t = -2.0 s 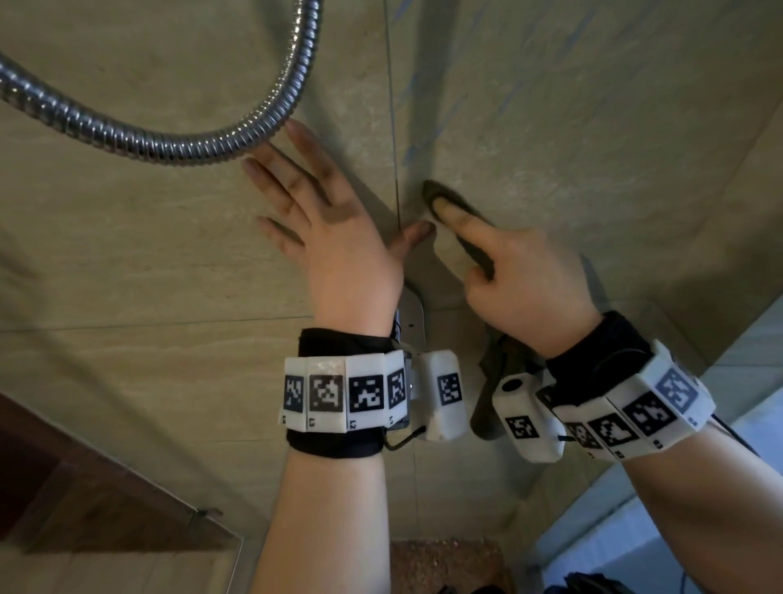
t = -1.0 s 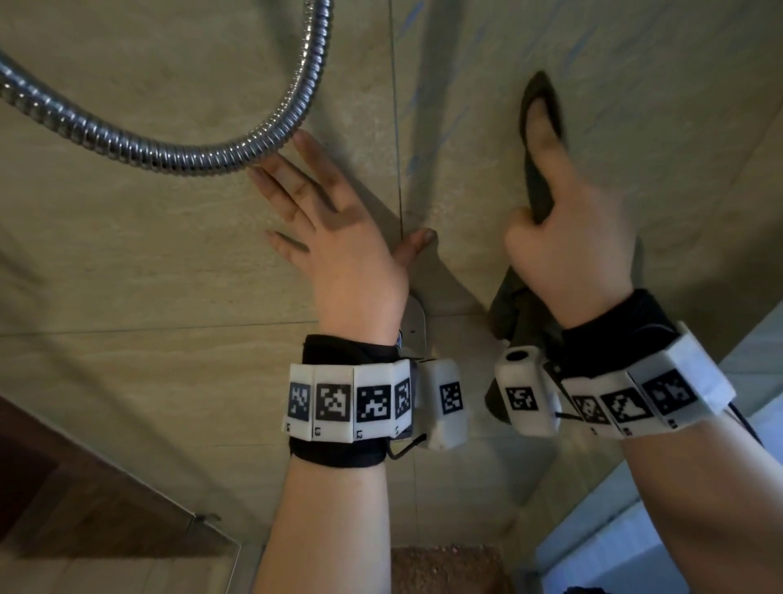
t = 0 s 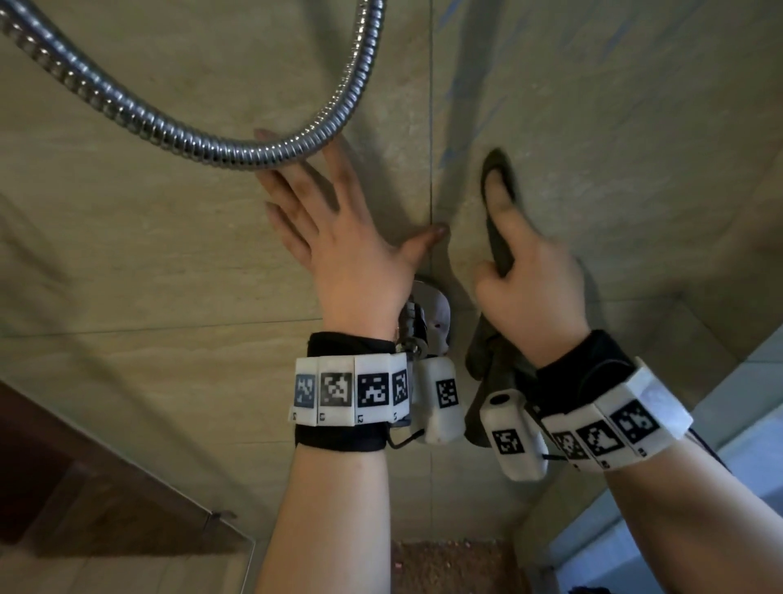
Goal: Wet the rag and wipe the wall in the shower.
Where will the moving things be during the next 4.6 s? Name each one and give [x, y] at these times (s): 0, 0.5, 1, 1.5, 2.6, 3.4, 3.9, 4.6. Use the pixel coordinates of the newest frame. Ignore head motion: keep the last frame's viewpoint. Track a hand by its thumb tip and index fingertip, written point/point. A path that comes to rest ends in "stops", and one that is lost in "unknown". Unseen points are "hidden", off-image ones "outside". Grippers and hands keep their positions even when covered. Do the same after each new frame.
dark green rag: [499, 300] [478, 290] [468, 279] [488, 271] [476, 292] [478, 319] [484, 273] [470, 265]
left hand: [450, 223]/[311, 134] [442, 241]/[313, 143] [442, 241]/[310, 140] [441, 242]/[311, 143] [441, 242]/[311, 138] [426, 218]/[317, 121] [451, 156]/[323, 8] [440, 184]/[322, 6]
right hand: [481, 265]/[491, 159] [470, 251]/[452, 152] [453, 240]/[451, 131] [478, 228]/[492, 109] [462, 256]/[461, 151] [463, 261]/[453, 162] [460, 198]/[458, 65] [457, 195]/[453, 61]

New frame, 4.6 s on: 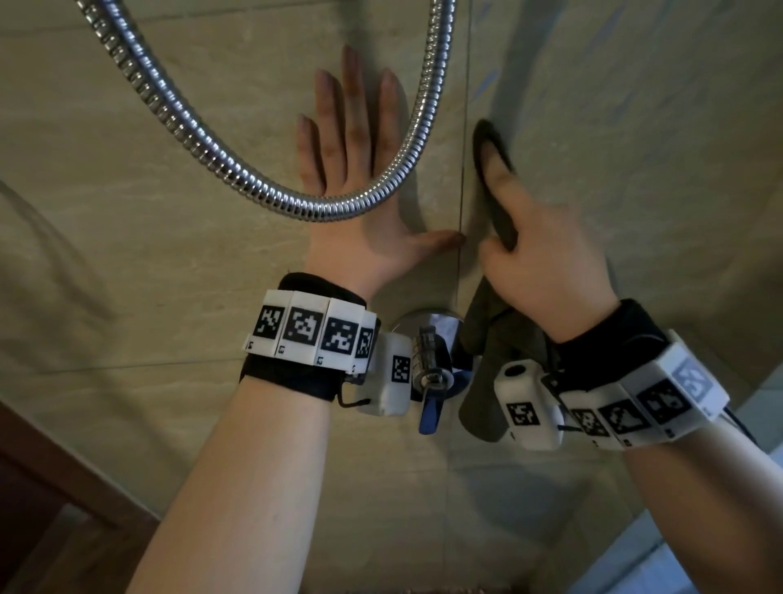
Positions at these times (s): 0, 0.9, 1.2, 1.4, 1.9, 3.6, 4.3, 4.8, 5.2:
dark green rag: [502, 300] [529, 282] [531, 289] [539, 282] [519, 303] [485, 255] [505, 257] [479, 236] [490, 241]
left hand: [471, 227]/[373, 81] [467, 228]/[370, 82] [467, 232]/[373, 85] [466, 232]/[374, 82] [480, 197]/[374, 43] [459, 188]/[362, 53] [468, 197]/[380, 40] [459, 172]/outside [471, 172]/outside
right hand: [487, 236]/[486, 124] [512, 226]/[523, 114] [530, 220]/[529, 112] [524, 225]/[529, 110] [497, 246]/[482, 143] [463, 173]/[495, 102] [500, 159]/[531, 41] [464, 139]/[470, 16] [481, 139]/[488, 20]

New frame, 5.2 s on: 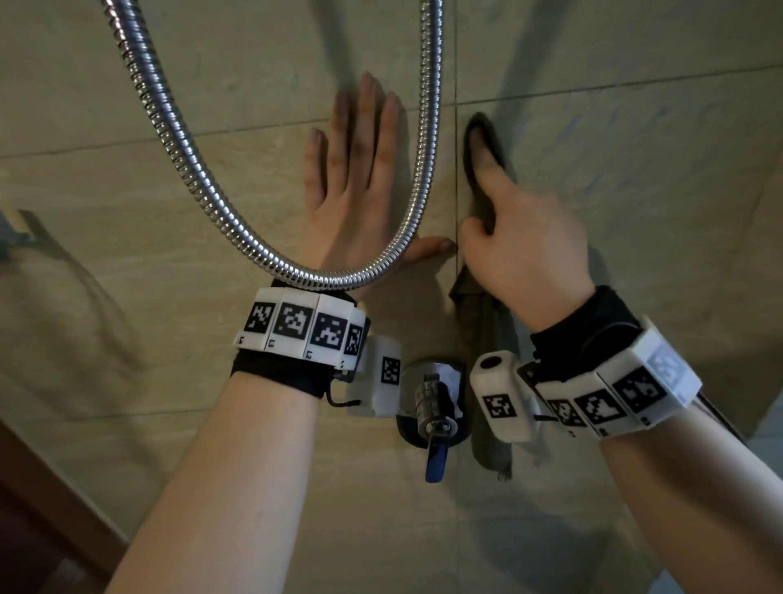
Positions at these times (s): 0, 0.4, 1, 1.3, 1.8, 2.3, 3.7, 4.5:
dark green rag: [482, 300] [485, 304] [539, 273] [534, 289] [498, 333] [537, 329] [551, 342] [600, 400]
left hand: [463, 242]/[380, 106] [463, 238]/[382, 104] [483, 246]/[384, 105] [486, 245]/[385, 102] [492, 244]/[389, 103] [480, 250]/[390, 101] [511, 256]/[452, 107] [542, 251]/[588, 275]
right hand: [470, 217]/[471, 128] [473, 218]/[463, 131] [545, 187]/[561, 89] [534, 200]/[544, 107] [485, 264]/[467, 193] [528, 260]/[532, 178] [537, 273]/[546, 184] [627, 310]/[572, 304]

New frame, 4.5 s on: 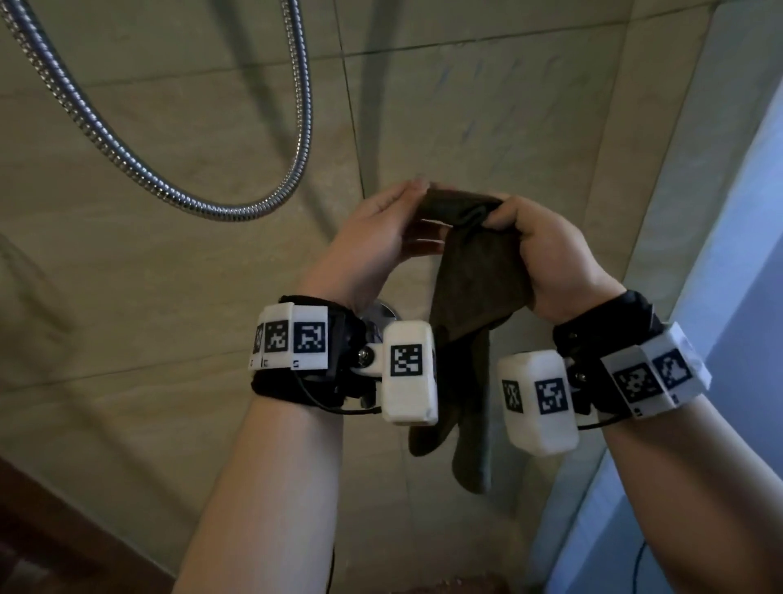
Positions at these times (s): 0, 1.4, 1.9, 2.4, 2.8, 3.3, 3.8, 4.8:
dark green rag: [471, 300] [527, 295] [546, 298] [505, 297] [509, 280] [511, 261] [513, 251] [520, 224]
left hand: [420, 182]/[456, 200] [474, 248]/[475, 256] [433, 193]/[410, 141] [431, 206]/[385, 124] [438, 183]/[361, 98] [439, 190]/[361, 96] stops
right hand: [482, 224]/[448, 226] [585, 186]/[557, 185] [516, 232]/[510, 184] [498, 230]/[502, 176] [502, 215]/[504, 161] [510, 191]/[511, 129] [516, 184]/[525, 121] [523, 152]/[529, 83]

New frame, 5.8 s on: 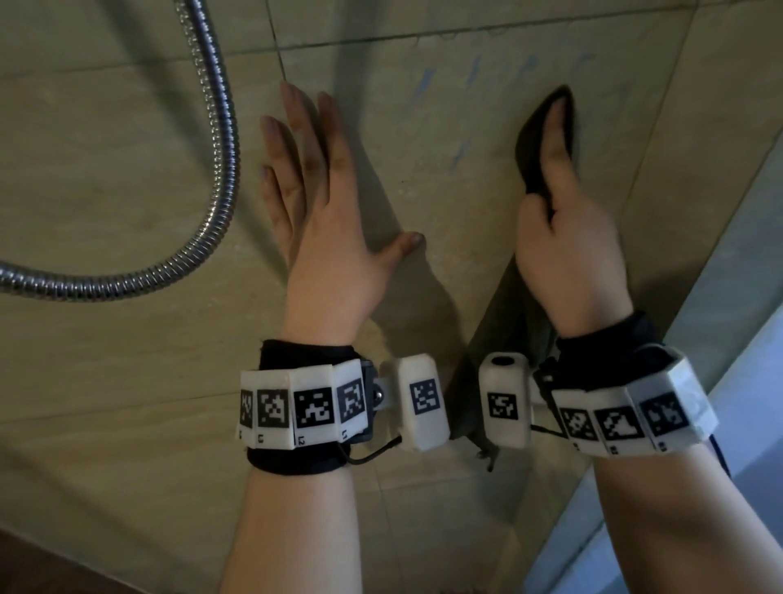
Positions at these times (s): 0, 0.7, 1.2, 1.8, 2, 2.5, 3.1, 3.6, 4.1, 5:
dark green rag: [520, 282] [487, 307] [478, 283] [476, 306] [481, 290] [440, 305] [463, 275] [470, 263] [495, 246] [476, 277]
left hand: [424, 228]/[310, 100] [423, 228]/[309, 100] [424, 230]/[311, 102] [423, 228]/[310, 100] [424, 228]/[311, 102] [409, 170]/outside [399, 195]/[291, 5] [397, 202]/outside [418, 196]/outside [431, 184]/outside
right hand: [532, 190]/[568, 91] [474, 218]/[503, 146] [482, 201]/[472, 113] [473, 237]/[478, 151] [484, 202]/[478, 112] [426, 207]/[410, 116] [457, 163]/[426, 74] [463, 162]/[442, 65] [498, 142]/[504, 21] [455, 181]/[445, 74]

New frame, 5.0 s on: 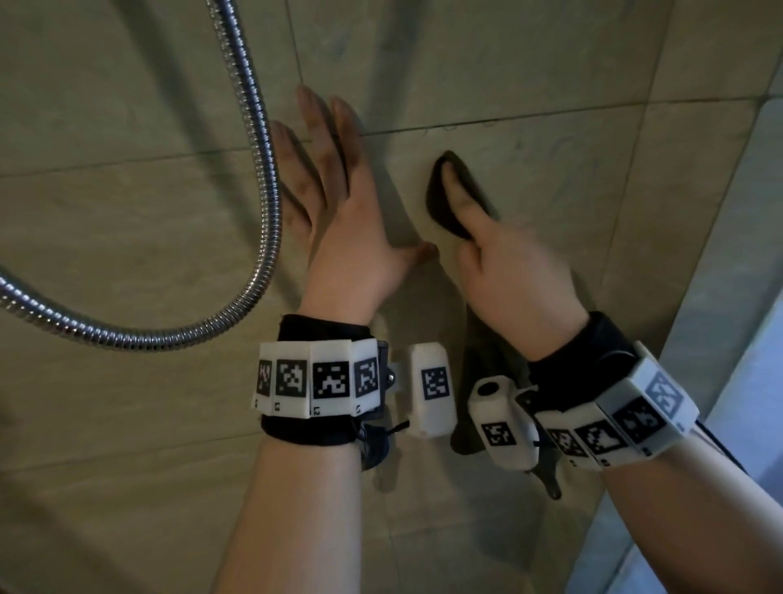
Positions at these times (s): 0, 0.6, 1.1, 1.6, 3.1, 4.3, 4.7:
dark green rag: [482, 321] [512, 307] [552, 297] [556, 294] [561, 294] [565, 345] [526, 409]
left hand: [439, 242]/[327, 102] [474, 227]/[383, 80] [482, 227]/[386, 83] [497, 226]/[388, 90] [496, 228]/[394, 95] [493, 228]/[391, 94] [494, 239]/[400, 117]
right hand: [460, 239]/[449, 156] [499, 226]/[494, 143] [553, 203]/[563, 114] [565, 194]/[594, 105] [557, 207]/[602, 136] [550, 277]/[610, 214] [523, 320]/[605, 283]

